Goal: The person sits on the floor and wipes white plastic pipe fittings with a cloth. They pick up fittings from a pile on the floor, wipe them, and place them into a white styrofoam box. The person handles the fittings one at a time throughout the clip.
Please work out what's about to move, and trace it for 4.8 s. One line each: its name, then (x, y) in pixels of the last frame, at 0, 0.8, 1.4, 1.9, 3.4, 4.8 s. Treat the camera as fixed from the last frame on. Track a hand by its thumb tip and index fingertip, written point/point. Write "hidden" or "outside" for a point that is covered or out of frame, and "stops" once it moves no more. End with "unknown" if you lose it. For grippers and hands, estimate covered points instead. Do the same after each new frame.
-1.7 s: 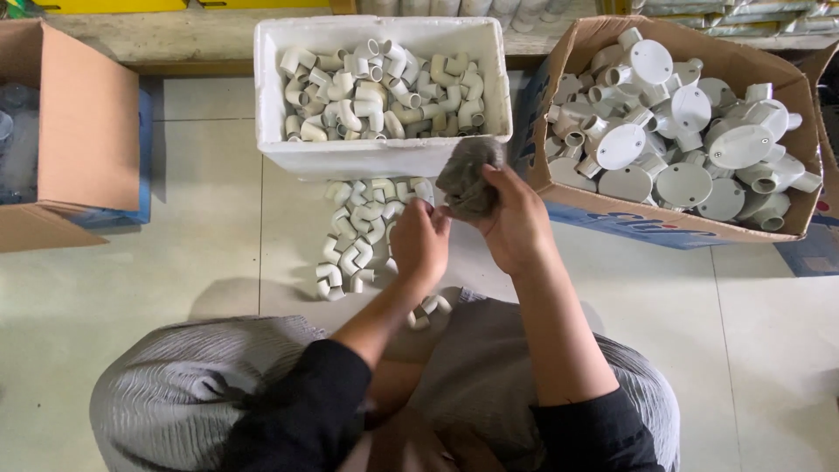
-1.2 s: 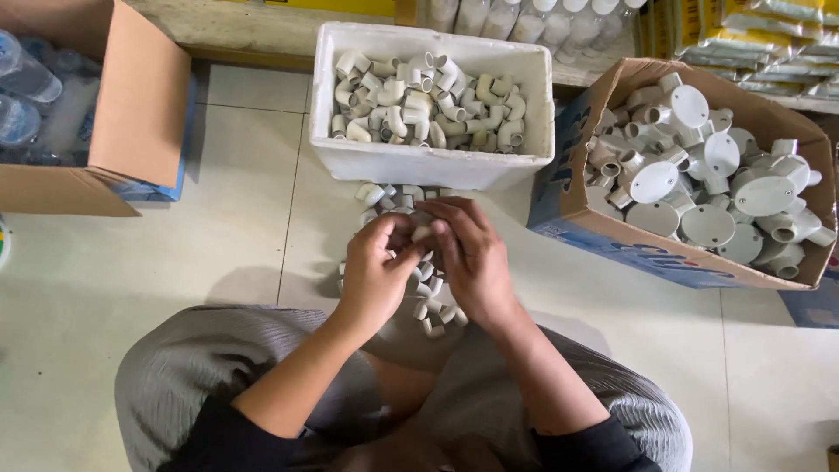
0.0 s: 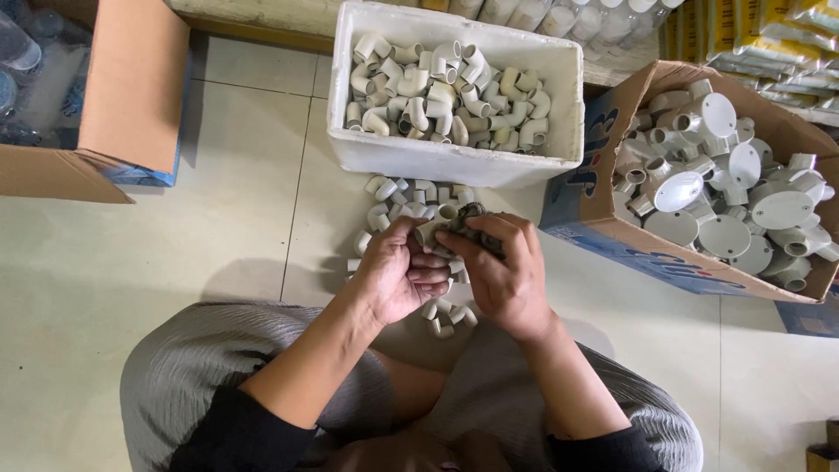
grey wiping cloth: (472, 228) (499, 231) (484, 244) (503, 236) (487, 263) (563, 196)
white plastic elbow fitting: (430, 233) (446, 213) (471, 234) (479, 242) (465, 235) hidden
left hand: (426, 218)/(432, 240) (446, 223)/(429, 231) (458, 233)/(463, 219) (472, 246)/(463, 239) (478, 246)/(481, 235) (472, 306)/(468, 304)
right hand: (464, 247)/(446, 237) (522, 213)/(497, 203) (497, 217)/(484, 216) (521, 214)/(519, 207) (482, 221)/(474, 246) (567, 196)/(563, 176)

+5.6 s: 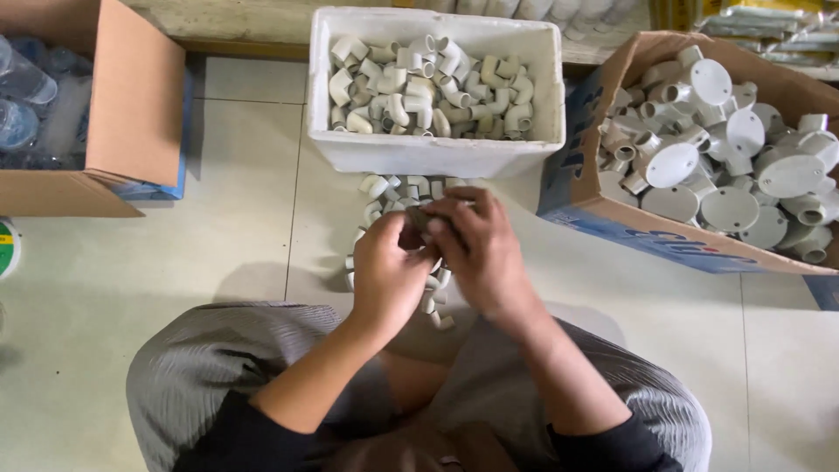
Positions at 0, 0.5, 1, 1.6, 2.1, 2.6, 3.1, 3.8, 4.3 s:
grey wiping cloth: (423, 219) (441, 218) (427, 216) (445, 208) (466, 226) (458, 225) (438, 223) (467, 230) (473, 248)
white plastic elbow fitting: hidden (434, 221) (433, 224) (433, 228) (431, 209) (448, 250) (431, 217) (451, 229) (449, 236)
left hand: (437, 236)/(425, 234) (434, 222)/(424, 227) (415, 222)/(429, 231) (422, 215)/(440, 227) (422, 215)/(413, 218) (465, 266)/(461, 250) (436, 223)/(439, 194) (453, 242)/(448, 207) (452, 243)/(444, 204)
right hand: (435, 223)/(431, 214) (454, 208)/(441, 202) (428, 228)/(412, 217) (429, 220)/(424, 190) (429, 222)/(450, 240) (441, 219)/(447, 216) (449, 217)/(440, 186) (478, 202)/(469, 203) (472, 205)/(458, 211)

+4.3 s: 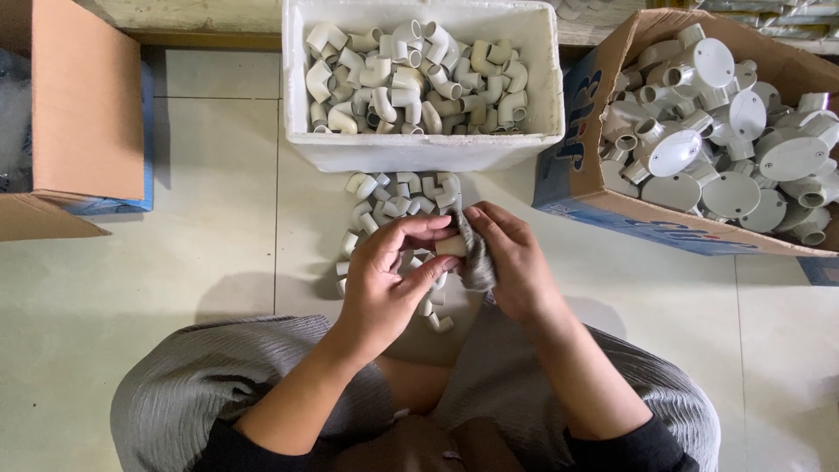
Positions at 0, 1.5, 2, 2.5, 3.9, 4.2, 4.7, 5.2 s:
grey wiping cloth: (475, 254) (512, 204) (529, 198) (479, 218) outside outside (444, 461) (452, 319)
white plastic elbow fitting: (451, 246) (415, 103) hidden hidden hidden hidden hidden hidden
white plastic elbow fitting: (430, 303) (430, 303) (434, 271) (440, 227) outside outside (406, 417) (410, 325)
left hand: (456, 257)/(445, 215) (414, 134)/(410, 110) (440, 320)/(438, 319) (451, 246)/(432, 228) outside outside outside (430, 341)/(416, 318)
right hand: (472, 208)/(457, 215) (532, 174)/(512, 187) (551, 169)/(534, 174) (479, 202)/(478, 187) outside outside (430, 442)/(427, 415) (467, 306)/(469, 275)

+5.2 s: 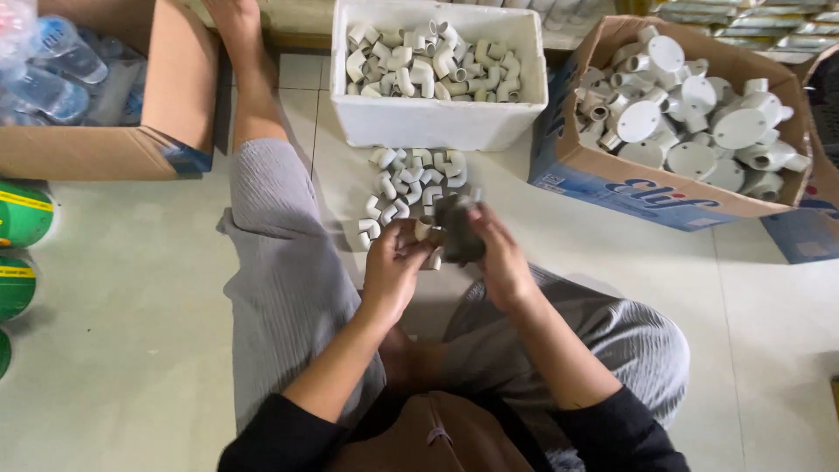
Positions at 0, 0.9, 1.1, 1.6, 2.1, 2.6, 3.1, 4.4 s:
grey wiping cloth: (459, 228) (459, 234) (455, 238) (455, 236) (454, 243) (464, 238) (478, 230) (475, 235)
white plastic elbow fitting: (425, 231) (443, 236) (437, 232) (435, 250) (437, 239) (456, 87) hidden hidden
white plastic elbow fitting: hidden hidden hidden hidden hidden (423, 283) hidden (456, 231)
left hand: (441, 237)/(430, 225) (445, 235)/(443, 228) (436, 231)/(436, 228) (429, 246)/(439, 258) (427, 227)/(436, 253) (443, 99)/(458, 106) (416, 298)/(414, 305) (457, 226)/(463, 236)
right hand: (471, 205)/(474, 201) (460, 227)/(451, 219) (443, 242)/(446, 222) (439, 235)/(443, 222) (444, 238)/(443, 229) (464, 220)/(459, 229) (480, 209)/(477, 222) (470, 227)/(476, 227)

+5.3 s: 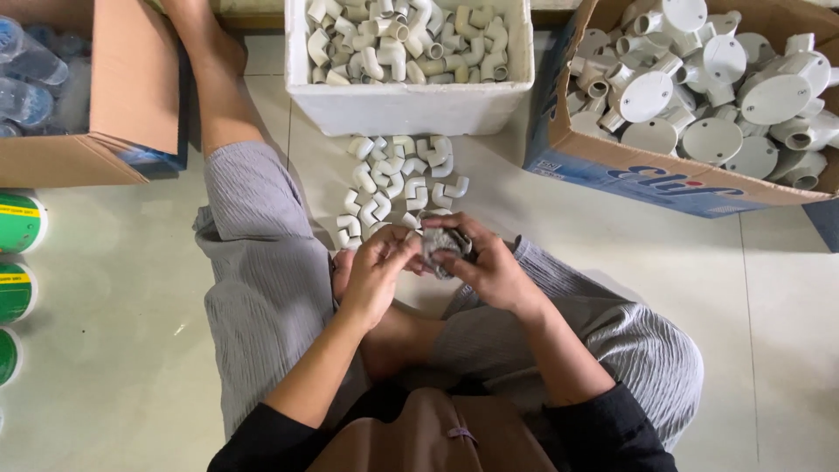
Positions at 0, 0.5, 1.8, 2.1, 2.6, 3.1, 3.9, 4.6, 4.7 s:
grey wiping cloth: (444, 249) (446, 233) (386, 248) (411, 252) (416, 257) (423, 231) (474, 243) (539, 250) (542, 254)
white plastic elbow fitting: (414, 240) (422, 228) (362, 232) (387, 242) (398, 245) hidden hidden hidden hidden
left hand: (419, 237)/(418, 248) (421, 225)/(437, 221) (354, 221)/(380, 260) (363, 232)/(386, 261) (402, 250)/(395, 238) (377, 217)/(397, 274) (425, 264)/(413, 259) (486, 263)/(505, 244) (492, 260)/(506, 249)
right hand: (433, 263)/(424, 227) (432, 241)/(439, 215) (360, 264)/(382, 215) (410, 231)/(404, 223) (408, 230)/(399, 226) (394, 241)/(392, 221) (470, 220)/(475, 220) (537, 237)/(543, 226) (543, 241)/(549, 231)

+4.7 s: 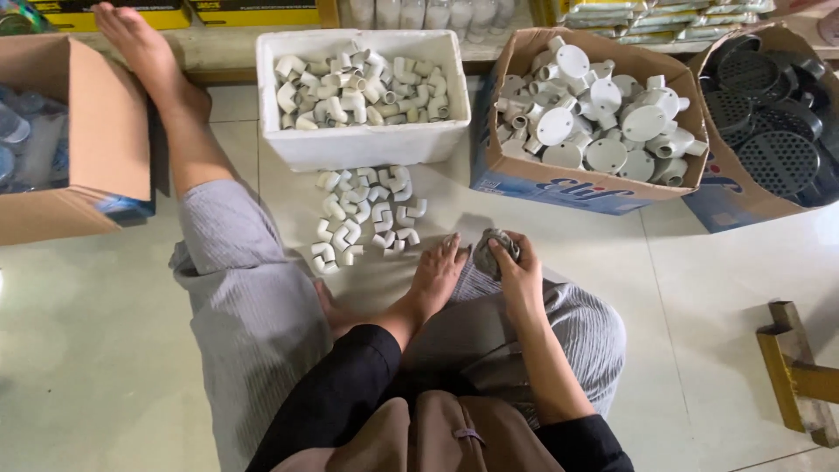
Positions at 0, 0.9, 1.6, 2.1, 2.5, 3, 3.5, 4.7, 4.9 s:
grey wiping cloth: (494, 252) (407, 244) (403, 266) (386, 287) (399, 287) (391, 269) (390, 273) (387, 282) (391, 286)
white plastic elbow fitting: hidden (388, 256) (373, 258) (364, 264) (369, 267) (367, 256) (367, 239) (365, 265) (362, 265)
left hand: (454, 265)/(465, 254) (386, 250)/(397, 251) (379, 270)/(370, 249) (363, 273)/(365, 255) (369, 283)/(368, 265) (366, 276)/(359, 276) (361, 258)/(347, 246) (365, 264)/(362, 262) (364, 264)/(363, 259)
right hand: (493, 240)/(498, 232) (390, 240)/(391, 230) (391, 253)/(388, 246) (379, 289)/(376, 270) (383, 305)/(389, 264) (404, 253)/(390, 259) (384, 273)/(386, 253) (376, 284)/(379, 274) (372, 293)/(386, 274)

